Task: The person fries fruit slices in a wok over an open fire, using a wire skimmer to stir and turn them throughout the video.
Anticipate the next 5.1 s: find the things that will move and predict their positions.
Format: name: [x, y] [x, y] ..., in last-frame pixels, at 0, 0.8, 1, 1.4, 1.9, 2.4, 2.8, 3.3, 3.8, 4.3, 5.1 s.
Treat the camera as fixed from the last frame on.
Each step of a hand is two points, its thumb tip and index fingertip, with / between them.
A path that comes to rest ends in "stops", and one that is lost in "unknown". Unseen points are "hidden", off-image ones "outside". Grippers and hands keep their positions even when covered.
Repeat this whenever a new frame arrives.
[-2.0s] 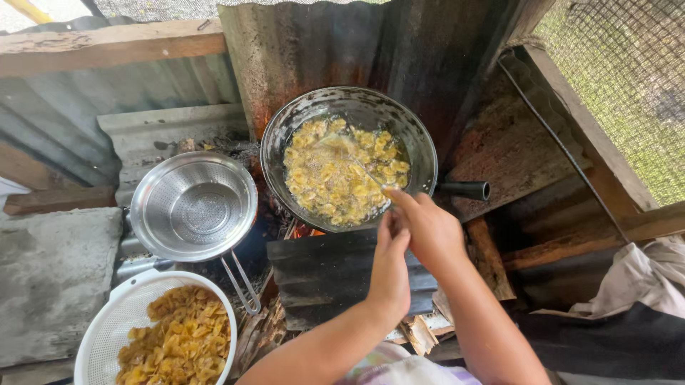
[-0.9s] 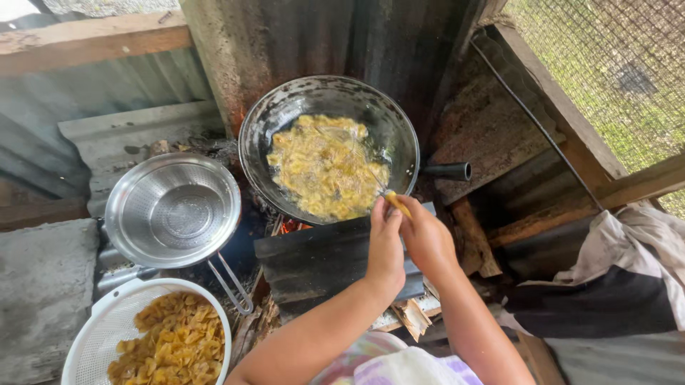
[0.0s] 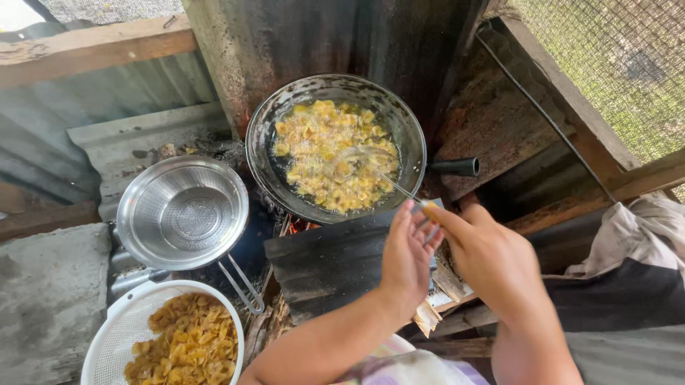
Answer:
wire skimmer with yellow handle: [387, 180] [421, 165] [384, 167] [371, 160] [397, 189] [411, 176] [375, 159] [371, 176] [406, 161] [356, 136] [361, 181]
left hand: [402, 217]/[414, 203] [430, 226]/[420, 207] [419, 228]/[410, 207] [414, 218]/[410, 196] [419, 230]/[423, 215] [421, 228]/[413, 208] [405, 218]/[398, 199] [412, 230]/[412, 214] [410, 238]/[403, 222] [377, 228]/[378, 205] [268, 318]/[253, 302]
right hand: [452, 235]/[435, 211] [449, 199]/[451, 181] [424, 218]/[422, 194] [410, 202]/[399, 176] [459, 251]/[445, 223] [438, 211]/[439, 197] [402, 186]/[396, 170] [414, 223]/[404, 201] [442, 204]/[442, 187] [391, 177]/[388, 162] [410, 218]/[401, 202]

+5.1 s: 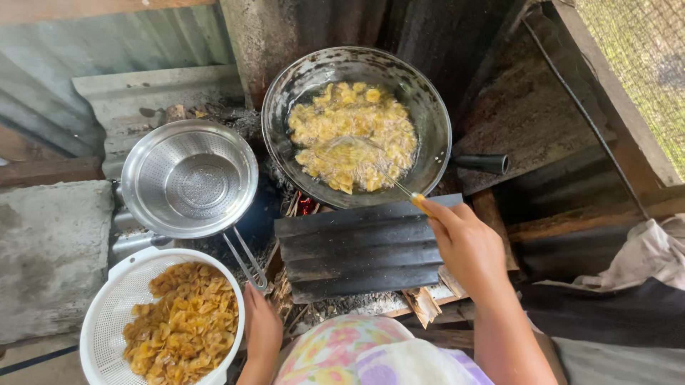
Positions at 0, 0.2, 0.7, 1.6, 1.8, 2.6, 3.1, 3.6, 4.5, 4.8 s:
left hand: [269, 304]/[255, 286] [264, 298]/[260, 288] [266, 293]/[259, 284] [269, 278]/[261, 271] [272, 275]/[265, 269] [267, 281]/[256, 274] [164, 315]/[163, 298] [173, 293]/[136, 291] [262, 276]/[261, 255] [268, 278]/[266, 257]

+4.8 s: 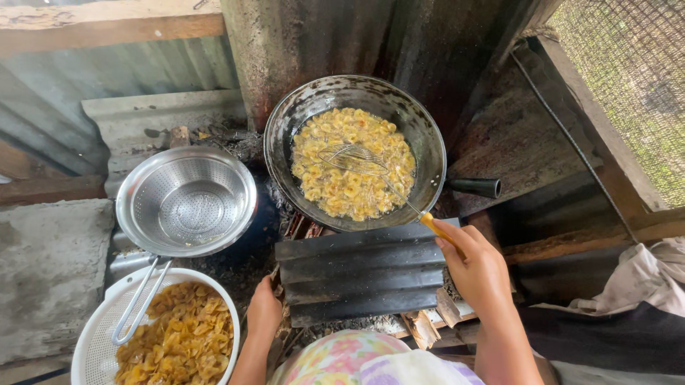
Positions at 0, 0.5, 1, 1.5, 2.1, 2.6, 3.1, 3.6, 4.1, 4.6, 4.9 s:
wire skimmer with yellow handle: [390, 184] [395, 185] [405, 199] [408, 200] [404, 210] [408, 204] [394, 189] [416, 213] [440, 183] [381, 171] [382, 202]
long stick of firewood: [279, 267] [278, 245] [267, 268] stops
left hand: [269, 294]/[267, 273] [270, 265]/[270, 246] [269, 313]/[262, 291] [275, 327]/[271, 312] [273, 320]/[268, 309] [287, 313]/[285, 295] [332, 347]/[326, 361] [430, 353]/[436, 336] [481, 302]/[482, 275] [409, 234]/[389, 210] [419, 266]/[414, 246]
right hand: [438, 242]/[437, 221] [444, 241]/[442, 220] [461, 254]/[458, 231] [467, 258]/[463, 237] [464, 265]/[460, 244] [468, 260]/[462, 240] [435, 230]/[430, 213] [484, 285]/[471, 257] [455, 226]/[460, 209] [402, 216]/[402, 197] [425, 249]/[412, 221]

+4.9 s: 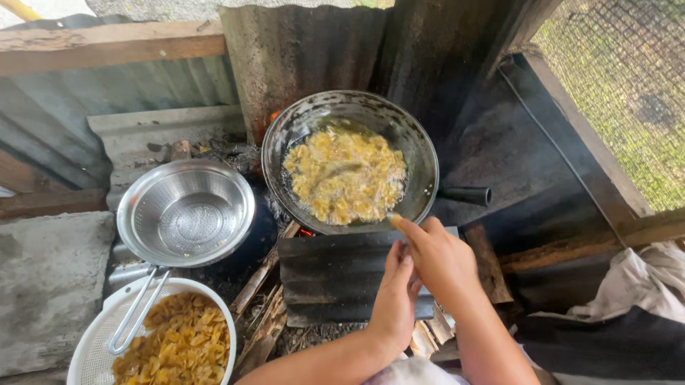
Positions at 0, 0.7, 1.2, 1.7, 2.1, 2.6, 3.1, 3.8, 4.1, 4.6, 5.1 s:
wire skimmer with yellow handle: [369, 198] [422, 168] [386, 171] [378, 194] [394, 203] [430, 176] [389, 175] [399, 211] [425, 175] [396, 155] [386, 191]
left hand: [405, 259]/[403, 242] [415, 256]/[405, 234] [410, 242]/[394, 222] [416, 263]/[403, 240] [425, 271]/[422, 250] [431, 271]/[425, 245] [411, 247]/[391, 224] [424, 270]/[410, 246] [428, 270]/[414, 242] [411, 252]/[394, 229] [424, 271]/[410, 246]
right hand: [410, 241]/[397, 215] [436, 221]/[439, 204] [404, 204]/[405, 186] [416, 240]/[406, 217] [449, 266]/[441, 242] [450, 228]/[451, 211] [408, 205]/[411, 190] [448, 272]/[441, 245] [457, 231]/[458, 213] [420, 202]/[422, 184] [424, 243]/[419, 222]

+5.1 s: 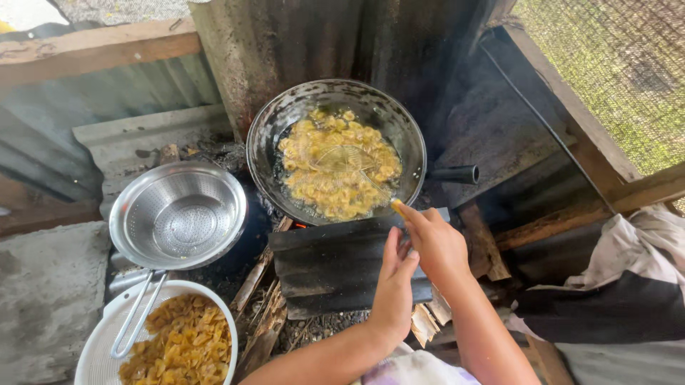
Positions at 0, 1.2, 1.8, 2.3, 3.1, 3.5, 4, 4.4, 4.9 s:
wire skimmer with yellow handle: [368, 180] [392, 180] [397, 161] [359, 171] [382, 190] [410, 162] [373, 134] [360, 188] [379, 187]
left hand: [413, 256]/[399, 232] [404, 216]/[425, 209] [415, 227]/[408, 206] [395, 225]/[385, 205] [406, 250]/[405, 230] [404, 238]/[397, 216] [392, 232]/[381, 207] [387, 232]/[375, 212] [418, 246]/[405, 222]
right hand: [410, 228]/[404, 208] [448, 229]/[434, 206] [423, 193]/[427, 178] [392, 211]/[386, 189] [430, 248]/[423, 225] [448, 220]/[447, 199] [406, 183]/[407, 168] [407, 232]/[400, 211] [424, 240]/[418, 219]

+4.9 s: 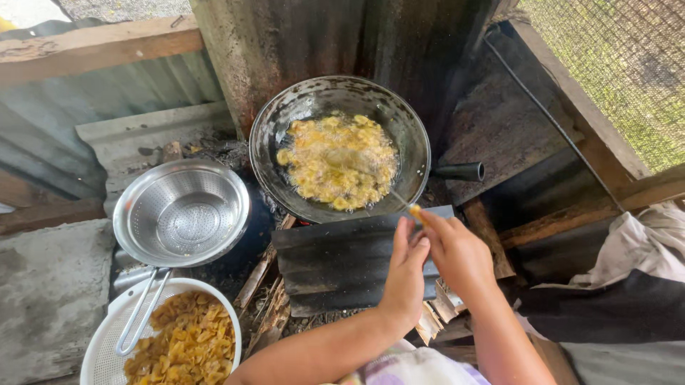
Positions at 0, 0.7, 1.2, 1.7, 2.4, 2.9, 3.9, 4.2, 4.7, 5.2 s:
wire skimmer with yellow handle: [383, 185] [377, 155] [360, 178] [403, 169] [359, 172] [362, 194] [402, 163] [384, 142] [355, 198] [380, 179]
left hand: [423, 244]/[409, 220] [396, 226]/[379, 200] [401, 242]/[392, 222] [407, 260]/[401, 234] [393, 238]/[378, 214] [397, 260]/[389, 241] [422, 236]/[404, 214] [408, 226]/[390, 205] [394, 246]/[386, 226] [417, 257]/[408, 236]
right hand: [429, 238]/[423, 217] [403, 186]/[405, 169] [405, 230]/[395, 205] [442, 234]/[442, 213] [385, 212]/[383, 194] [413, 255]/[403, 227] [429, 206]/[426, 187] [424, 196]/[422, 177] [400, 242]/[390, 214] [432, 243]/[422, 216]

